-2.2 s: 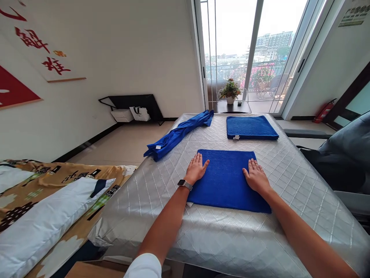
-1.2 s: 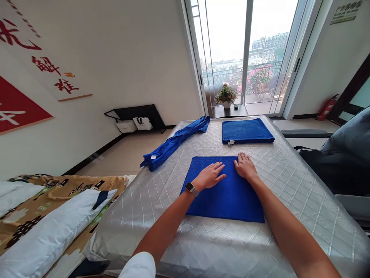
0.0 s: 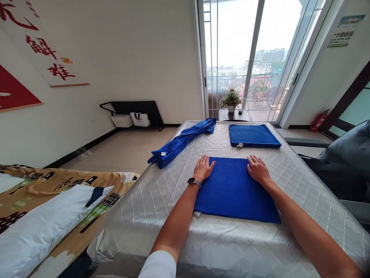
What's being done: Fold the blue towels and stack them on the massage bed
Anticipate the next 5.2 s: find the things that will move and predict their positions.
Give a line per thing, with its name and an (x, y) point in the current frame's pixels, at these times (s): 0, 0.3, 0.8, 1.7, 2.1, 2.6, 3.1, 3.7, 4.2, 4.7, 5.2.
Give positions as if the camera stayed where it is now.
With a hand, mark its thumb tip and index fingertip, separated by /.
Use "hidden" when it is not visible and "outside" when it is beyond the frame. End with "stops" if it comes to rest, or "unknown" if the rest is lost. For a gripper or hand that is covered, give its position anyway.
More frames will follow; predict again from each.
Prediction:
blue towel: (234, 187) (234, 187) (234, 186) (245, 182) (295, 206) (260, 104) (253, 133) stops
left hand: (214, 162)/(209, 156) (213, 160)/(211, 157) (205, 212)/(207, 207) (197, 194)/(203, 188) (220, 154)/(222, 148) (232, 89)/(230, 91) (235, 139)/(236, 139) (234, 142)/(235, 143) (235, 140)/(234, 142) (233, 141)/(232, 142) (200, 142)/(199, 141)
right hand: (249, 164)/(248, 157) (263, 193)/(257, 194) (279, 223)/(272, 221) (313, 202)/(303, 191) unknown

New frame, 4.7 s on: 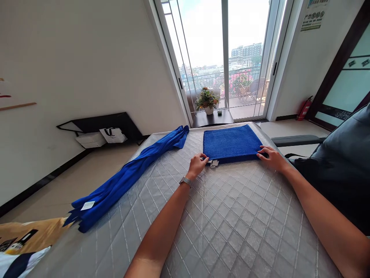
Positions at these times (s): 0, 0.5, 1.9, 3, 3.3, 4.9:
blue towel: hidden hidden outside outside outside (233, 237)
left hand: (208, 158)/(207, 158) (160, 169)/(160, 167) unknown
right hand: (258, 154)/(257, 154) (259, 156)/(258, 149) outside outside unknown

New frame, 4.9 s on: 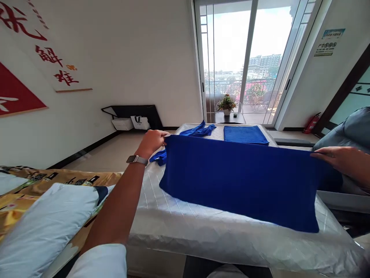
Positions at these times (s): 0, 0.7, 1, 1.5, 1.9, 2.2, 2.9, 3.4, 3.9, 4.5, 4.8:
blue towel: (240, 178) (229, 161) (230, 168) (231, 175) (228, 175) stops
left hand: (164, 139)/(169, 142) (176, 174)/(178, 172) (173, 183)/(175, 182) (167, 195)/(169, 193) (171, 175)/(176, 172) (193, 157)/(191, 154) (191, 158)/(189, 153) (188, 157)/(185, 153) stops

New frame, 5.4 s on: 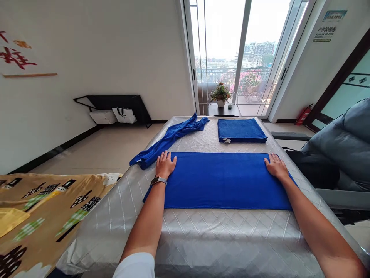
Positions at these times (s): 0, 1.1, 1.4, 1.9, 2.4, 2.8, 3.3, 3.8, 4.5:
blue towel: (223, 180) (223, 180) (223, 180) (223, 180) (223, 180) (223, 180) (223, 180) (226, 178) (232, 181)
left hand: (175, 157)/(171, 153) (177, 178)/(176, 167) (177, 178)/(176, 167) (175, 177)/(175, 167) (171, 176)/(169, 173) (171, 169)/(168, 175) (303, 217)/(294, 206) (308, 209)/(303, 212) (317, 187)/(302, 185)
right hand: (266, 159)/(270, 154) (192, 187)/(201, 171) (241, 185)/(247, 172) (273, 185)/(278, 174) (260, 162)/(262, 155) unknown

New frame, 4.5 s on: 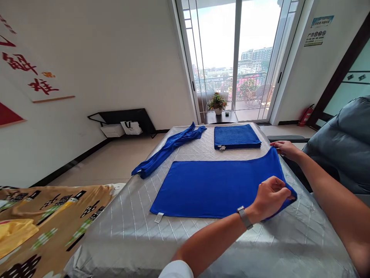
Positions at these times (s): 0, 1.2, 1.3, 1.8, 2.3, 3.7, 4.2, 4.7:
blue towel: (217, 188) (192, 192) (194, 190) (194, 178) (243, 164) (213, 185) (213, 193) (212, 179)
left hand: (296, 191)/(285, 189) (149, 211)/(151, 208) (149, 211)/(152, 209) (145, 188)/(148, 185) (210, 160)/(198, 157) (176, 206)/(179, 203) (150, 183)/(154, 175) (167, 143)/(168, 142)
right hand: (272, 145)/(269, 146) (173, 160)/(171, 159) (175, 157)/(172, 156) (210, 129)/(208, 126) (267, 99)/(269, 96) (257, 213)/(251, 208) (279, 191)/(275, 180) (257, 144)/(258, 141)

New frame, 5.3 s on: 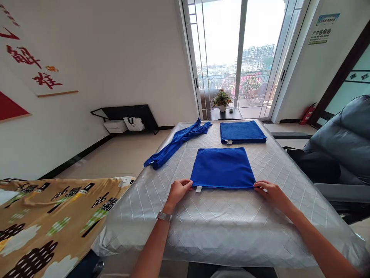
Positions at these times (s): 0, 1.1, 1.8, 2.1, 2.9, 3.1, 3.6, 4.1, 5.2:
left hand: (195, 181)/(194, 182) (208, 184)/(211, 181) (210, 187)/(204, 174) (205, 190)/(198, 177) (235, 168)/(229, 161) (215, 170)/(207, 162) (205, 174)/(196, 166) (238, 157)/(234, 153) (235, 156)/(230, 151)
right hand: (256, 187)/(252, 188) (244, 178)/(241, 176) (240, 179)/(243, 169) (236, 169)/(241, 161) (238, 167)/(241, 160) (237, 167)/(241, 160) (236, 155)/(239, 150) stops

